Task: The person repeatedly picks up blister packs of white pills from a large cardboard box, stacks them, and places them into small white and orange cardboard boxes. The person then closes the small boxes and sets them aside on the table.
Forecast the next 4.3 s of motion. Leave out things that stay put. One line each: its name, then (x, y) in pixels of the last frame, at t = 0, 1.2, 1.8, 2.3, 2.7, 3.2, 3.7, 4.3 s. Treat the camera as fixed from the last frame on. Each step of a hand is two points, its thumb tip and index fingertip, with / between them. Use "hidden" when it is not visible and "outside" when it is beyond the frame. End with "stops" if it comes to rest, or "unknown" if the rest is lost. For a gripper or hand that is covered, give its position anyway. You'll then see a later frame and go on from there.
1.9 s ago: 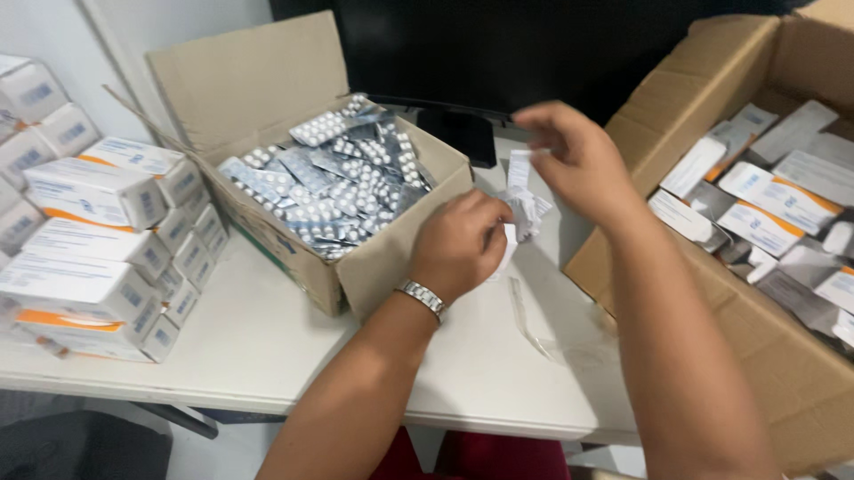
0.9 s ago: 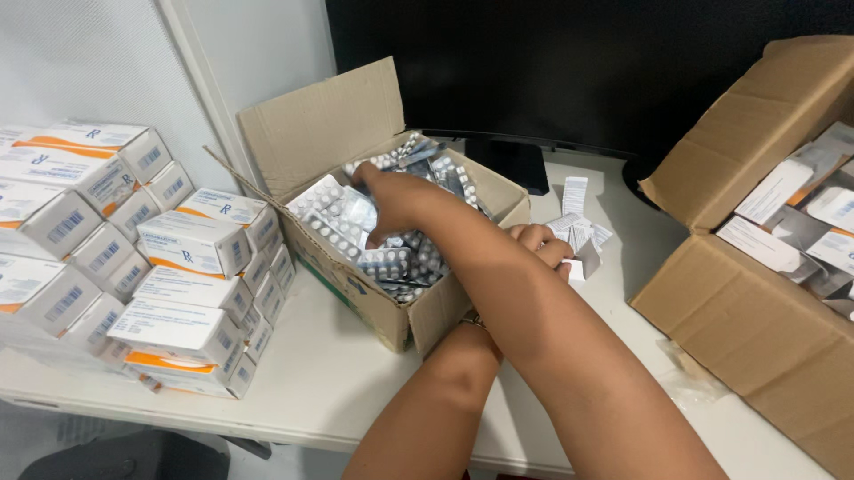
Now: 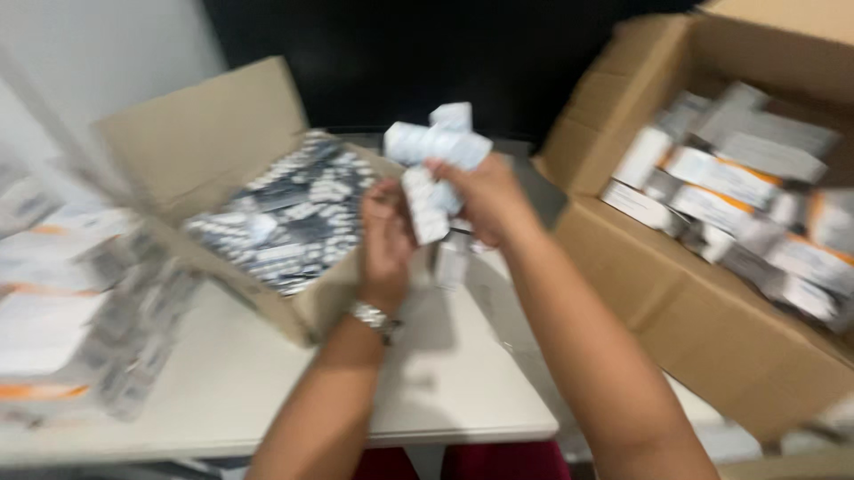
stack of silver blister packs: (436, 157) (429, 285) (438, 286) (438, 274) (441, 259) (445, 248) (422, 230) (420, 228)
silver blister pack of white pills: hidden (433, 341) (433, 341) (433, 341) (433, 341) (433, 341) (433, 341) (434, 241)
left hand: (387, 210)/(395, 183) (415, 275)/(428, 252) (421, 264)/(436, 248) (429, 261)/(436, 234) (436, 249)/(438, 230) (431, 228)/(434, 208) (413, 213)/(423, 207) (418, 216)/(423, 209)
right hand: (429, 162)/(429, 151) (444, 306)/(439, 282) (456, 284)/(446, 271) (455, 268)/(447, 245) (453, 260)/(452, 231) (458, 257)/(458, 223) (446, 290)/(441, 286) (449, 294)/(447, 290)

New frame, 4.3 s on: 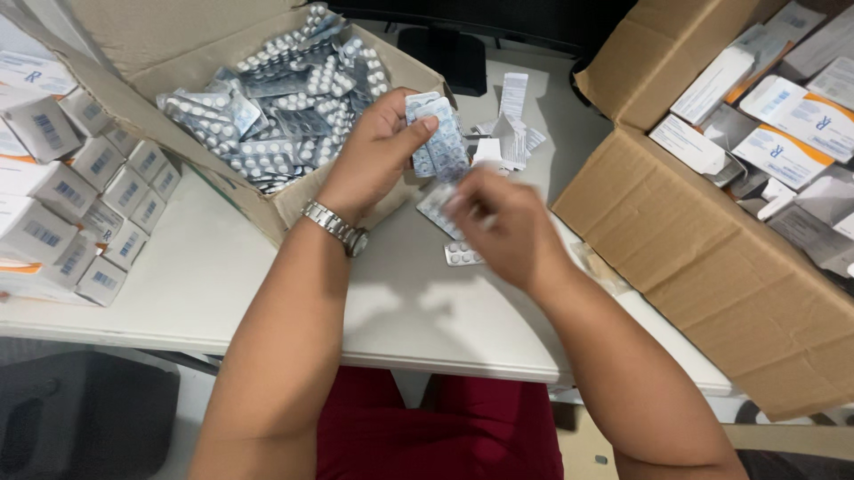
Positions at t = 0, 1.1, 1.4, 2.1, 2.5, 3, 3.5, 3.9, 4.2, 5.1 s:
stack of silver blister packs: (434, 135) (452, 151) (445, 153) (422, 131) (425, 134) (470, 163) (397, 115) (402, 128) (404, 130) (465, 159)
silver blister pack of white pills: (447, 151) (467, 149) (458, 152) hidden hidden hidden hidden hidden hidden hidden
silver blister pack of white pills: (439, 209) (439, 209) (439, 209) (440, 220) (472, 165) hidden hidden hidden hidden hidden
silver blister pack of white pills: (467, 253) (467, 253) (467, 253) (467, 253) (467, 253) (467, 253) (459, 277) (466, 243) (473, 208) hidden
left hand: (433, 119)/(439, 112) (459, 140)/(460, 128) (450, 137)/(448, 114) (420, 116)/(424, 87) (435, 120)/(439, 89) (477, 144)/(486, 121) (376, 81)/(394, 57) (395, 90)/(415, 68) (421, 97)/(420, 72) (485, 196)/(482, 138)
right hand: (456, 214)/(454, 209) (468, 175)/(481, 147) (467, 170)/(480, 159) (448, 239)/(457, 213) (470, 189)/(502, 169) (483, 163)/(507, 157) (454, 293)/(441, 239) (463, 255)/(434, 230) (475, 194)/(464, 163) (481, 168)/(487, 140)

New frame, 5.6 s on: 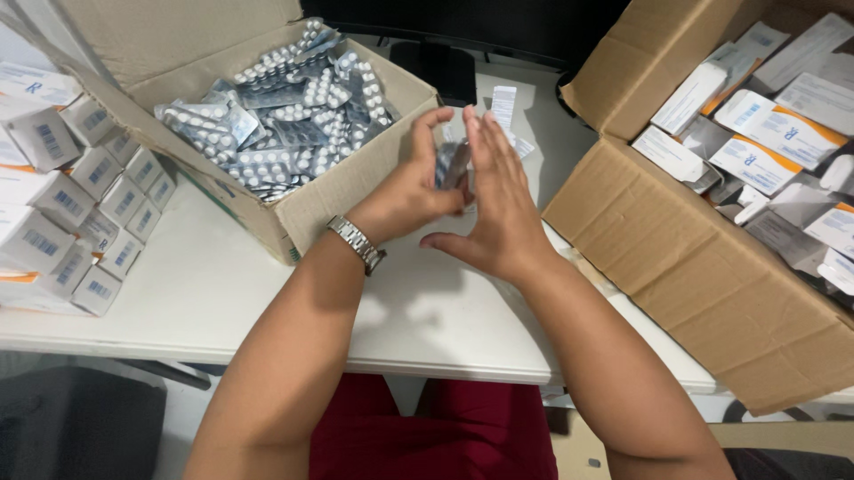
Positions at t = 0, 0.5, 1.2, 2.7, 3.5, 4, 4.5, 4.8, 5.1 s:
stack of silver blister packs: (454, 165) (456, 187) (463, 186) hidden (443, 180) (437, 165) (432, 160) (436, 155) (433, 149)
silver blister pack of white pills: hidden hidden hidden hidden (446, 108) (493, 138) (464, 150) (454, 156) hidden
left hand: (466, 195)/(448, 114) (452, 181)/(456, 120) (465, 190)/(460, 121) (475, 202)/(479, 167) (457, 185)/(463, 134) (448, 177)/(454, 121) (445, 164)/(453, 112) (442, 156)/(451, 105) (442, 152)/(447, 100)
right hand: (428, 244)/(471, 122) (443, 232)/(463, 136) (444, 240)/(481, 126) (341, 135)/(301, 88) (438, 60)/(445, 74) (502, 99)/(500, 106) (481, 113)/(478, 109) (457, 124)/(460, 108) (452, 127)/(457, 105)

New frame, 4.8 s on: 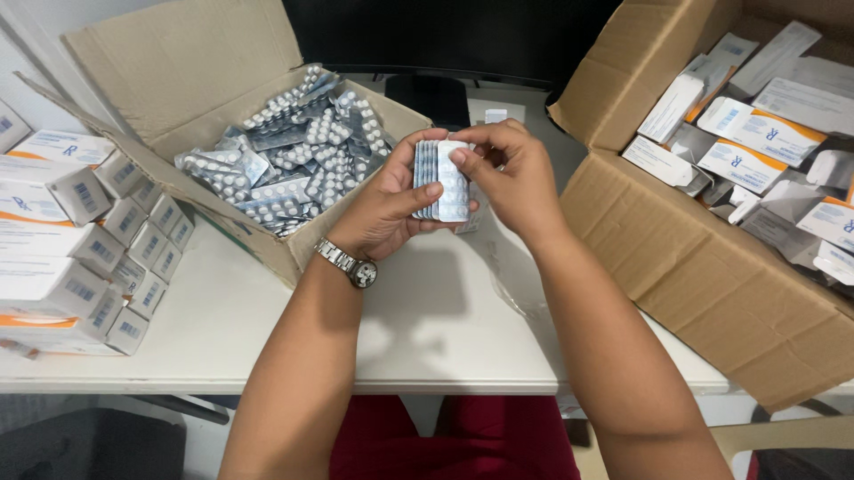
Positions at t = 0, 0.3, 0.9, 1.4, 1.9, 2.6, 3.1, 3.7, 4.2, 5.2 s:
stack of silver blister packs: (435, 181) (432, 176) (445, 176) (436, 171) (425, 166) (387, 134) (394, 147) (390, 145) (407, 148) (436, 144)
silver blister pack of white pills: hidden hidden hidden (269, 130) (424, 110) (403, 151) (410, 146) (432, 127) (427, 145) hidden
left hand: (442, 183)/(446, 134) (441, 179)/(442, 130) (461, 195)/(455, 148) (434, 170)/(442, 144) (432, 167)/(423, 124) (407, 155)/(372, 91) (403, 144)/(383, 96) (401, 142)/(378, 94) (426, 151)/(398, 100) (433, 159)/(430, 124)
right hand: (453, 151)/(455, 136) (449, 154)/(452, 135) (295, 202)/(286, 188) (314, 145)/(322, 141) (449, 139)/(470, 141) (426, 180)/(434, 182) (415, 187)/(434, 175) (458, 139)/(456, 145) (437, 156)/(442, 151) (310, 131)/(300, 127)

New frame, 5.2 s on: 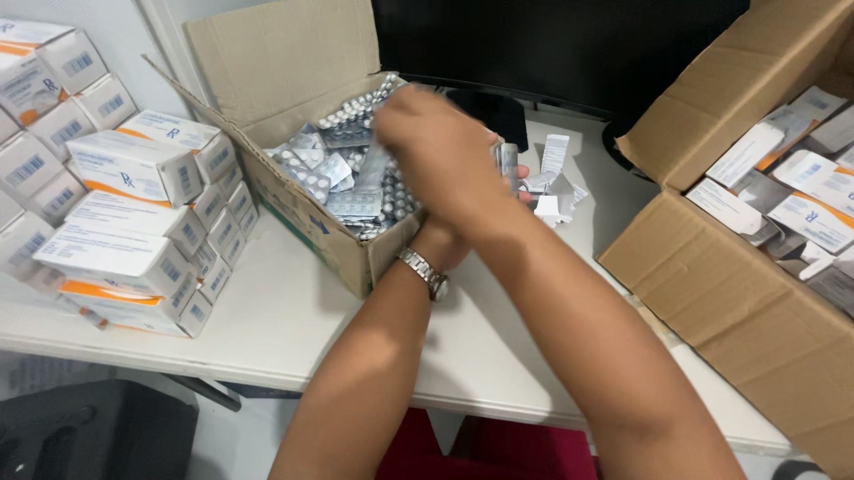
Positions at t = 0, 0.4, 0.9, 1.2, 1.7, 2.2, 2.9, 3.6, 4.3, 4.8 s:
stack of silver blister packs: (506, 165) (461, 162) (479, 179) (482, 172) (491, 178) (472, 163) (477, 166) (486, 184) (502, 195) (513, 193)
silver blister pack of white pills: (374, 167) (490, 178) (517, 176) (499, 167) hidden hidden hidden hidden hidden hidden
silver blister pack of white pills: hidden hidden hidden hidden (348, 205) (471, 112) (550, 186) (543, 209) (521, 192) hidden
left hand: (504, 181)/(501, 145) (464, 158)/(494, 142) (484, 170)/(492, 133) (482, 166)/(480, 127) (506, 184)/(484, 129) (481, 176)/(478, 126) (484, 166)/(472, 112) (497, 177)/(494, 138) (518, 196)/(504, 150) (533, 216)/(522, 157)
right hand: (393, 141)/(386, 137) (500, 163)/(514, 172) (528, 162)/(529, 165) (520, 171)/(510, 159) (357, 224)/(355, 207) (484, 169)/(501, 171) (504, 209)/(517, 214) (553, 179)/(560, 182) (541, 188)/(541, 187) (538, 190)/(537, 164)

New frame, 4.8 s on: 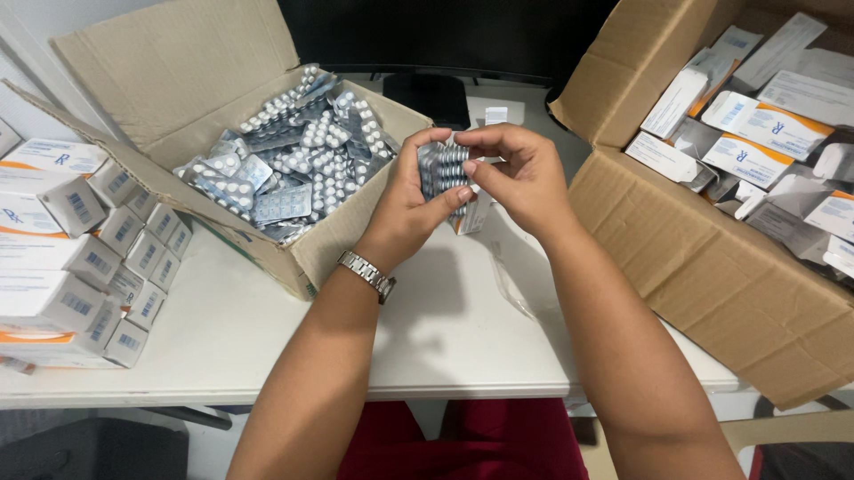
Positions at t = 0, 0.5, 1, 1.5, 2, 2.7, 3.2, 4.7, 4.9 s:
small white and orange medicine box: (468, 217) (468, 217) (468, 217) (468, 217) (468, 217) (468, 217) (483, 215) (480, 219) (487, 217)
stack of silver blister packs: (444, 172) (448, 172) (451, 174) (454, 173) (458, 168) (497, 150) (514, 145) (495, 156) (498, 151)
left hand: (467, 192)/(449, 134) (470, 195)/(455, 137) (469, 199)/(457, 141) (467, 195)/(457, 137) (465, 197)/(435, 120) (492, 219)/(430, 121) (479, 209)/(456, 186) (495, 226)/(449, 179) (501, 239)/(463, 184)
right hand: (468, 165)/(463, 139) (466, 166)/(464, 143) (459, 169)/(467, 151) (447, 183)/(467, 154) (439, 202)/(451, 119) (497, 136)/(504, 108) (533, 105)/(531, 83) (497, 126)/(499, 111) (498, 126)/(503, 109)

